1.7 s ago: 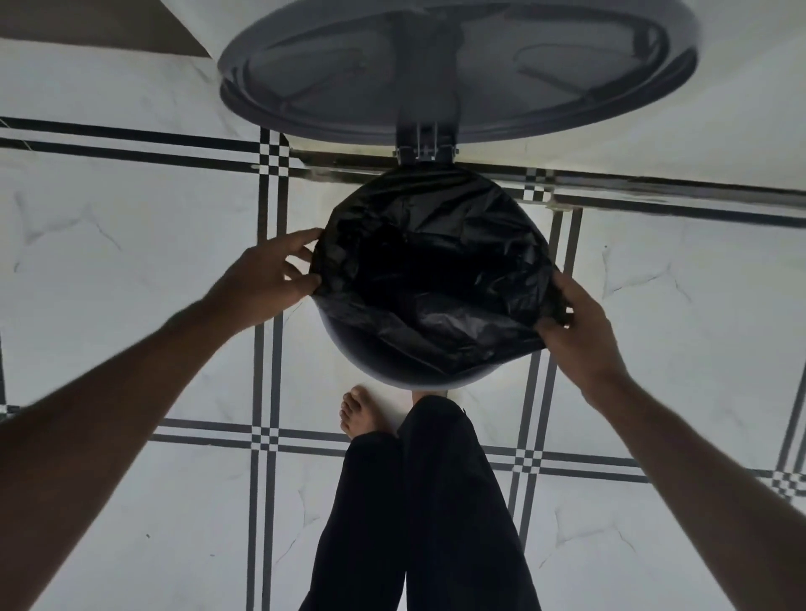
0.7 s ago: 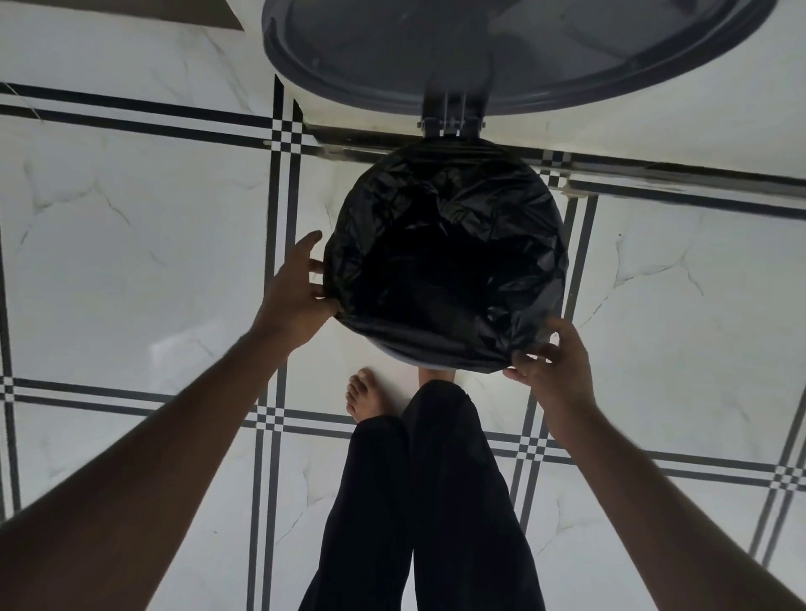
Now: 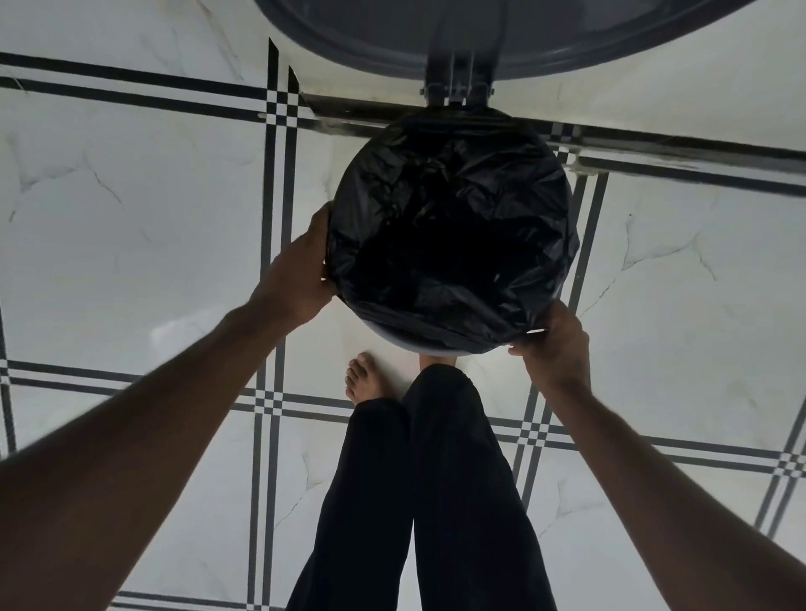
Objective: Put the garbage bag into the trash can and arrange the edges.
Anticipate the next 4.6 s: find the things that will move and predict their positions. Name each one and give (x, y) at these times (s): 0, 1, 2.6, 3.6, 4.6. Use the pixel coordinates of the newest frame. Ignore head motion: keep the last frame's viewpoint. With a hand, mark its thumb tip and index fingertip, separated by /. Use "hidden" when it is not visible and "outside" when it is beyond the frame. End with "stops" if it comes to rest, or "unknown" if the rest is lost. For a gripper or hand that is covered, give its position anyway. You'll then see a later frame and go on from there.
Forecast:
left hand: (345, 278)/(341, 198) (350, 297)/(338, 186) (449, 247)/(428, 232) (498, 211)/(493, 207) (460, 257)/(458, 248)
right hand: (516, 337)/(523, 321) (493, 352)/(514, 307) (548, 278)/(559, 242) (549, 265)/(562, 239) (568, 237)/(600, 208)

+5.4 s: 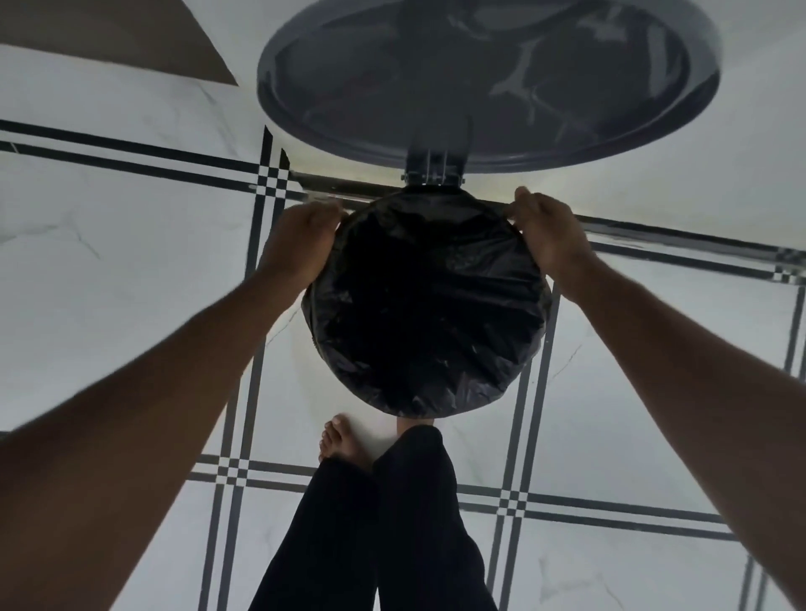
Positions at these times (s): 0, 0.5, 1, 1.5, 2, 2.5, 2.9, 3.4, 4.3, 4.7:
left hand: (335, 200)/(344, 231) (290, 258)/(305, 275) (296, 315)/(327, 318) (303, 331)/(329, 330) (301, 339)/(331, 340) (305, 340)/(333, 345) (299, 334)/(324, 337) (342, 207)/(352, 239) (369, 188)/(369, 195) (349, 167)/(361, 207)
right hand: (519, 184)/(504, 218) (577, 252)/(552, 264) (555, 340)/(516, 340) (524, 404)/(485, 408) (523, 396)/(464, 393) (575, 351)/(524, 349) (566, 313)/(542, 321) (522, 234)/(509, 251) (466, 188)/(463, 188) (492, 200)/(482, 207)

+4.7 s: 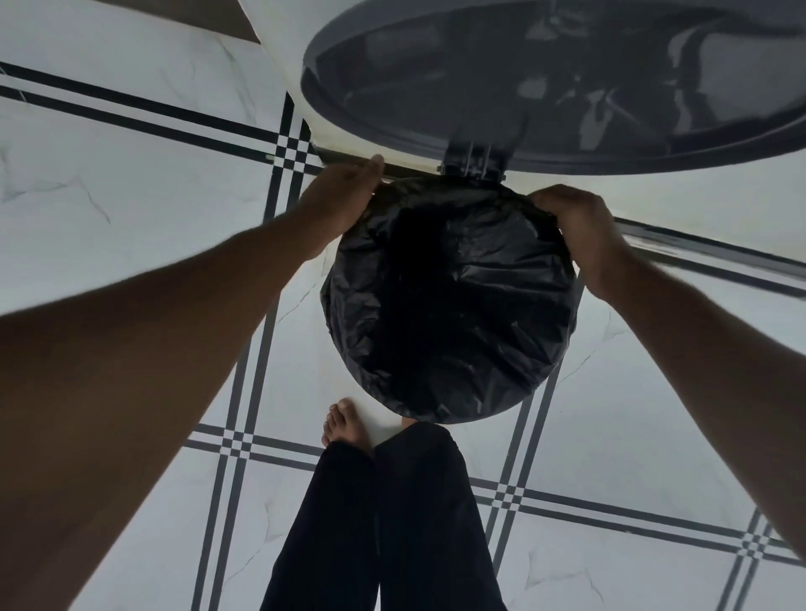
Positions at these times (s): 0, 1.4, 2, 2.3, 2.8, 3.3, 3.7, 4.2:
left hand: (379, 153)/(387, 197) (336, 222)/(357, 260) (332, 211)/(368, 252) (324, 208)/(356, 256) (315, 289)/(333, 307) (275, 317)/(338, 321) (288, 310)/(340, 316) (289, 336)/(344, 346)
right hand: (531, 202)/(518, 207) (593, 242)/(555, 274) (608, 226)/(572, 264) (598, 218)/(550, 264) (612, 340)/(574, 342) (598, 347)/(545, 337) (575, 369)/(530, 367) (572, 379)/(521, 379)

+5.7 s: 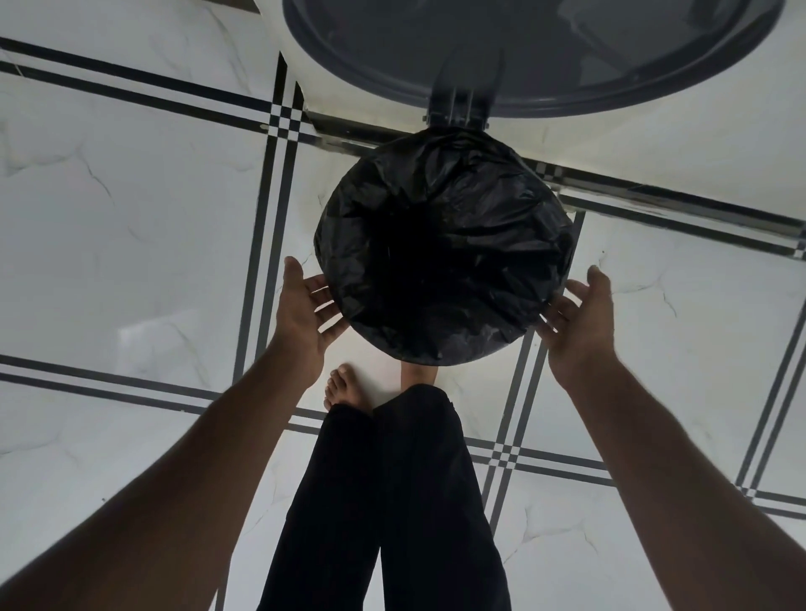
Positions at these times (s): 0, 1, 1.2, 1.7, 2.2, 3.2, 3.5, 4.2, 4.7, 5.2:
black garbage bag: (443, 246) (441, 241) (440, 239) (438, 239) (436, 241) (450, 245) (440, 246) (444, 253) (446, 253) (461, 245)
left hand: (293, 260)/(338, 276) (353, 147)/(359, 205) (373, 127)/(387, 163) (408, 106)/(407, 157) (388, 119)/(394, 140) (358, 211)/(381, 198) (481, 264)/(476, 230) (462, 274)/(446, 259) (441, 282)/(436, 281) (413, 193)/(411, 134)
right hand: (585, 271)/(556, 278) (526, 162)/(513, 181) (497, 154)/(493, 162) (497, 138)/(489, 152) (495, 143)/(486, 150) (547, 174)/(543, 170) (536, 200)/(529, 179) (529, 191)/(520, 173) (528, 193)/(520, 176) (519, 183)/(503, 160)

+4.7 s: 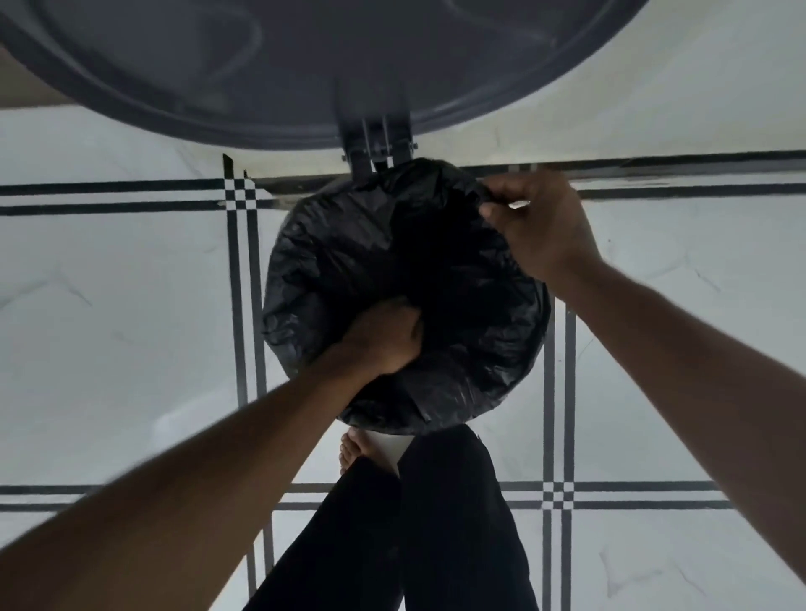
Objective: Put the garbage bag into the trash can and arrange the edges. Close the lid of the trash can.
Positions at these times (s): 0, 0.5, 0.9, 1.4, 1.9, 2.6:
black garbage bag: (405, 295) (401, 291) (388, 293) (386, 297) (386, 297) hidden
gray trash can lid: (315, 48) (315, 48) (315, 48) (315, 48) (328, 31) (393, 305)
left hand: (420, 323)/(417, 321) (348, 238)/(330, 175) (293, 176)/(302, 211) (244, 178)/(266, 193) outside/(89, 85) (309, 401)/(297, 368)
right hand: (484, 203)/(470, 187) (464, 197)/(440, 175) (459, 175)/(455, 178) (523, 148)/(504, 157) outside (498, 389)/(493, 332)

